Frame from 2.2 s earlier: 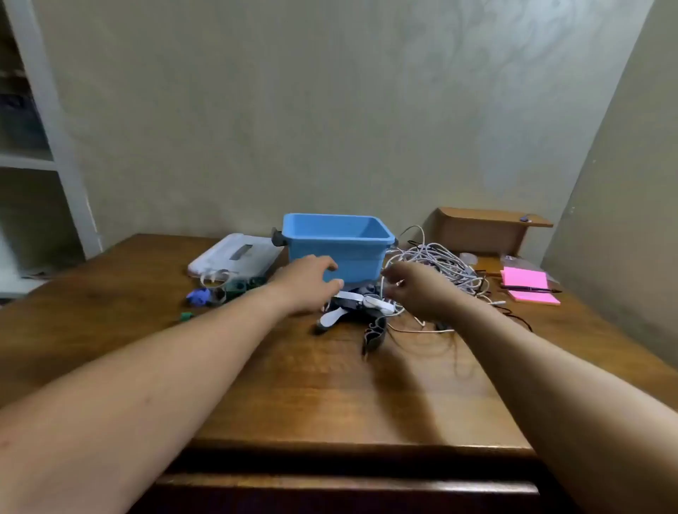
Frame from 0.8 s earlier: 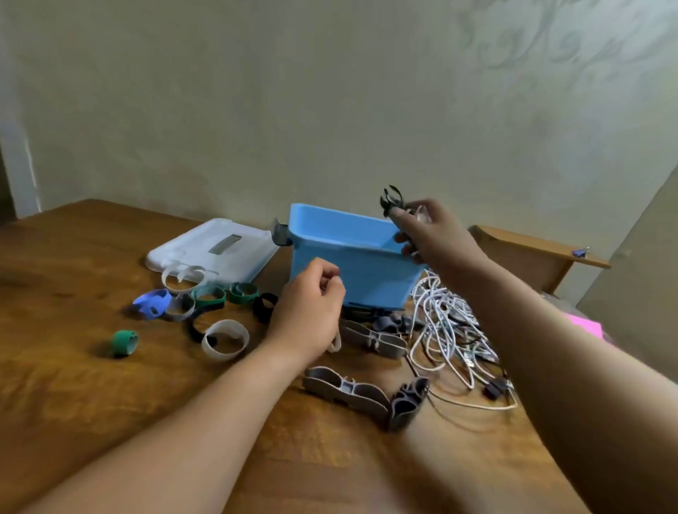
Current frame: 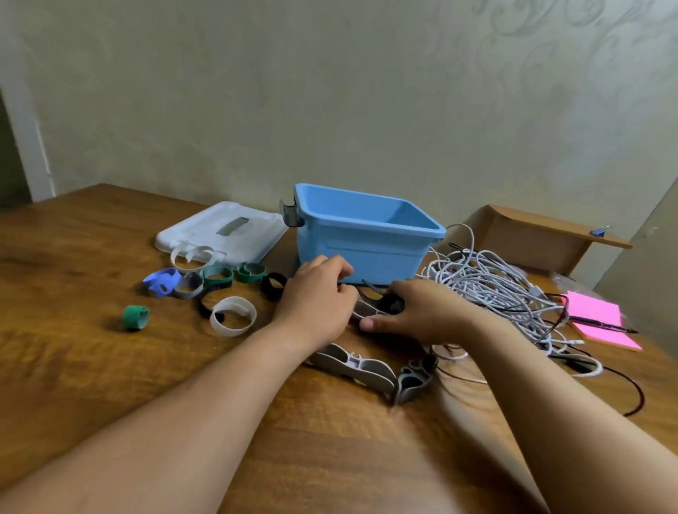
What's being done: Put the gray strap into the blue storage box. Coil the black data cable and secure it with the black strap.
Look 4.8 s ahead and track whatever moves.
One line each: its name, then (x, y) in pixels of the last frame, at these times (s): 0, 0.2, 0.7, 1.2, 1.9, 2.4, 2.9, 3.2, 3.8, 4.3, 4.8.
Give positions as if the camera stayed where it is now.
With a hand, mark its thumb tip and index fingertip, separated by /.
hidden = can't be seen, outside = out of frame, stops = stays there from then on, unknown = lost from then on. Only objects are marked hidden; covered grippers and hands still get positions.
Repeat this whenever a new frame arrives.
bunch of gray straps: (376, 304) (373, 303) (386, 319) (378, 308) hidden hidden hidden hidden hidden hidden hidden
gray strap: (355, 368) (355, 368) (355, 368) (355, 368) (355, 368) (355, 368) (331, 346) (394, 275) (421, 165) hidden hidden
dark gray strap: (413, 382) (413, 382) (413, 382) (413, 382) (413, 382) (404, 363) (359, 338) (410, 287) (444, 170) hidden hidden
pale gray strap: hidden hidden hidden hidden (337, 309) (340, 301) (337, 295) (367, 293) (415, 184) hidden hidden
left hand: (346, 282)/(352, 265) (347, 285)/(352, 268) (357, 306)/(353, 300) (356, 305)/(358, 297) (333, 268)/(336, 265) (353, 316)/(345, 290) (345, 284)/(343, 273) (366, 297)/(369, 279) (372, 273)/(360, 242) (355, 273)/(346, 247) (355, 284)/(350, 267)
right hand: (358, 323)/(387, 308) (352, 321)/(381, 303) (395, 299)/(407, 313) (375, 335)/(381, 293) (390, 200)/(409, 181) (414, 380)/(404, 359) (345, 358)/(356, 343) (392, 285)/(382, 293) (410, 193)/(423, 187) (358, 240)/(374, 245) (381, 215)/(388, 206)

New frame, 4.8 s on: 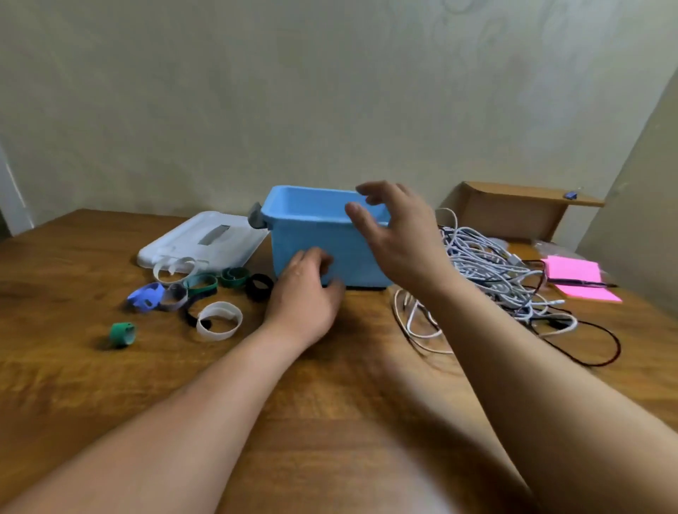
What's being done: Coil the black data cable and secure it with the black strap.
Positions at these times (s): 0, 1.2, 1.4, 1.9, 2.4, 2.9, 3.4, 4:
black data cable: (527, 291) (527, 291) (527, 291) (529, 307) (524, 283) (529, 304) (508, 335) hidden
left hand: (337, 275)/(331, 259) (438, 312)/(444, 306) (413, 299)/(418, 293) (417, 299)/(422, 295) (422, 300)/(426, 295) (425, 301)/(429, 297) (434, 304)/(438, 303) (391, 243)/(397, 230)
right hand: (350, 205)/(358, 195) (641, 234)/(609, 239) (616, 236)/(597, 239) (531, 275)/(537, 280) (533, 238)/(511, 242) (540, 229)/(530, 227) (515, 335)/(494, 322) (360, 277)/(349, 262)

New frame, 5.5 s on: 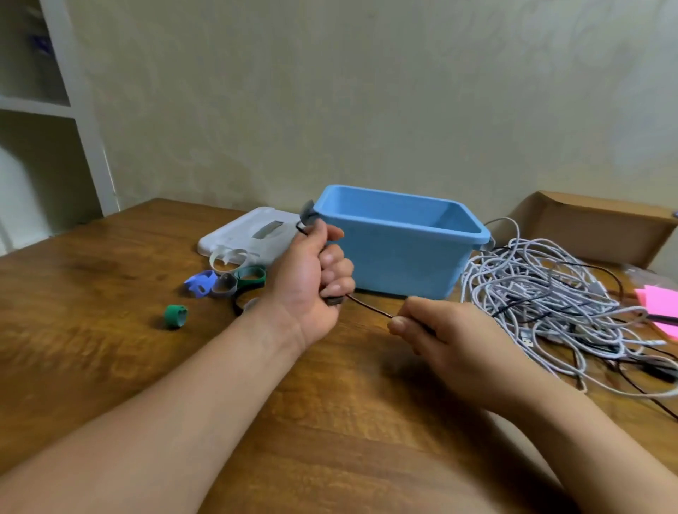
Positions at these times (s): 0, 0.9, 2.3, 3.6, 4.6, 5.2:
black data cable: (355, 300) (375, 246) (315, 214) (392, 268) (328, 225) (420, 298)
left hand: (322, 222)/(338, 234) (379, 252)/(386, 270) (327, 214)/(337, 236) (402, 264)/(386, 304) (336, 228)/(341, 244) (430, 311)/(436, 321)
right hand: (394, 323)/(414, 334) (433, 280)/(435, 289) (403, 313)/(411, 318) (440, 285)/(450, 296) (434, 310)/(448, 326) (432, 303)/(441, 307)

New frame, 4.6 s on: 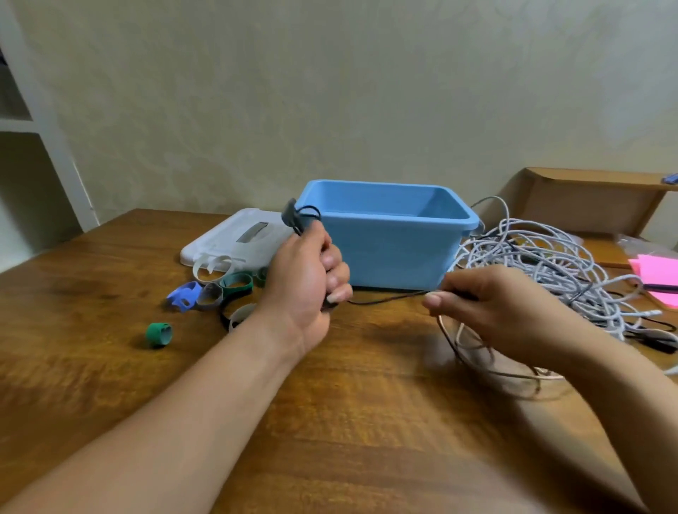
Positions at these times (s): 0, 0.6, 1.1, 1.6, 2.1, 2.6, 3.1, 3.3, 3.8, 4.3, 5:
black data cable: (309, 225) (411, 292) (373, 264) (318, 254) (373, 262) (316, 226) (403, 283) (357, 244) (366, 260) (312, 237) (417, 266)
left hand: (319, 226)/(325, 244) (422, 305)/(429, 315) (405, 250)/(409, 270) (328, 228)/(346, 243) (396, 262)/(410, 278) (337, 225)/(347, 247) (420, 281)/(418, 317) (383, 243)/(391, 267) (397, 246)/(418, 269) (332, 219)/(341, 249) (423, 300)/(438, 297)
right hand: (427, 303)/(442, 317) (424, 297)/(434, 299) (412, 281)/(404, 286) (405, 296)/(407, 294) (391, 296)/(384, 294) (435, 282)/(445, 292) (433, 263)/(435, 280) (442, 262)/(450, 278) (396, 289)/(390, 288) (401, 296)/(414, 302) (394, 279)/(396, 254)

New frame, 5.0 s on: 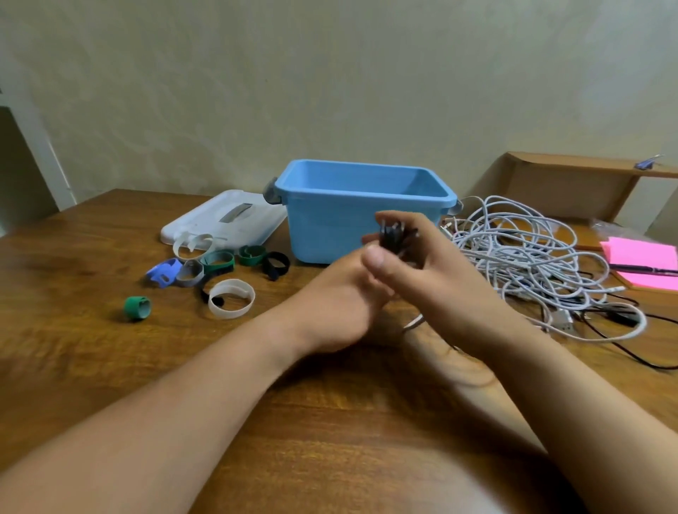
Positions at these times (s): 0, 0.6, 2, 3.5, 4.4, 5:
black data cable: (393, 240) (413, 243) (148, 150) (319, 191) (317, 196) (338, 201)
black strap: (202, 289) (202, 289) (236, 251) (302, 214) (304, 200) (323, 208)
white strap loop: (231, 298) (231, 298) (236, 294) (262, 325) stops
left hand: (398, 274)/(413, 270) (399, 278)/(396, 233) (146, 156)/(178, 177) (295, 203)/(315, 227) (297, 186)/(334, 185) (330, 231)/(320, 206)
right hand: (368, 250)/(373, 229) (390, 240)/(396, 251) (236, 237)/(236, 242) (318, 207)/(319, 234) (313, 211)/(306, 215) (334, 212)/(330, 226)

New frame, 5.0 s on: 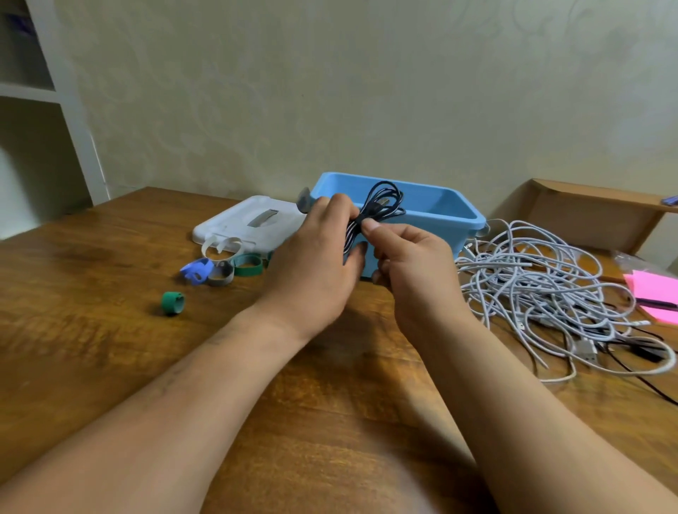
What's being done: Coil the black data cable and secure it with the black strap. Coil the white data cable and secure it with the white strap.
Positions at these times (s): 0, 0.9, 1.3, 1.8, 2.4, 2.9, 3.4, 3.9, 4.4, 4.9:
black data cable: (371, 215) (363, 205) (365, 220) (372, 207) (364, 274) (377, 282) stops
black strap: (361, 221) (357, 215) (363, 219) (368, 209) (370, 275) (377, 285) hidden hidden hidden hidden
white data cable: hidden hidden hidden hidden hidden (431, 325) (477, 288) (476, 257) (431, 310) (396, 305)
left hand: (364, 244)/(357, 219) (348, 208)/(359, 227) (357, 207)/(373, 242) (349, 198)/(368, 238) (293, 198)/(308, 207) (341, 216)/(348, 234) (421, 292)/(421, 280) (429, 296)/(428, 268) (424, 264)/(433, 259) (411, 252)/(397, 266)
right hand: (368, 226)/(363, 239) (365, 224)/(359, 233) (366, 219)/(347, 238) (373, 214)/(356, 235) (366, 282)/(363, 265) (390, 239)/(392, 243) (567, 196)/(536, 237) (569, 198)/(569, 160) (490, 255)/(467, 263) (587, 247)/(568, 250)

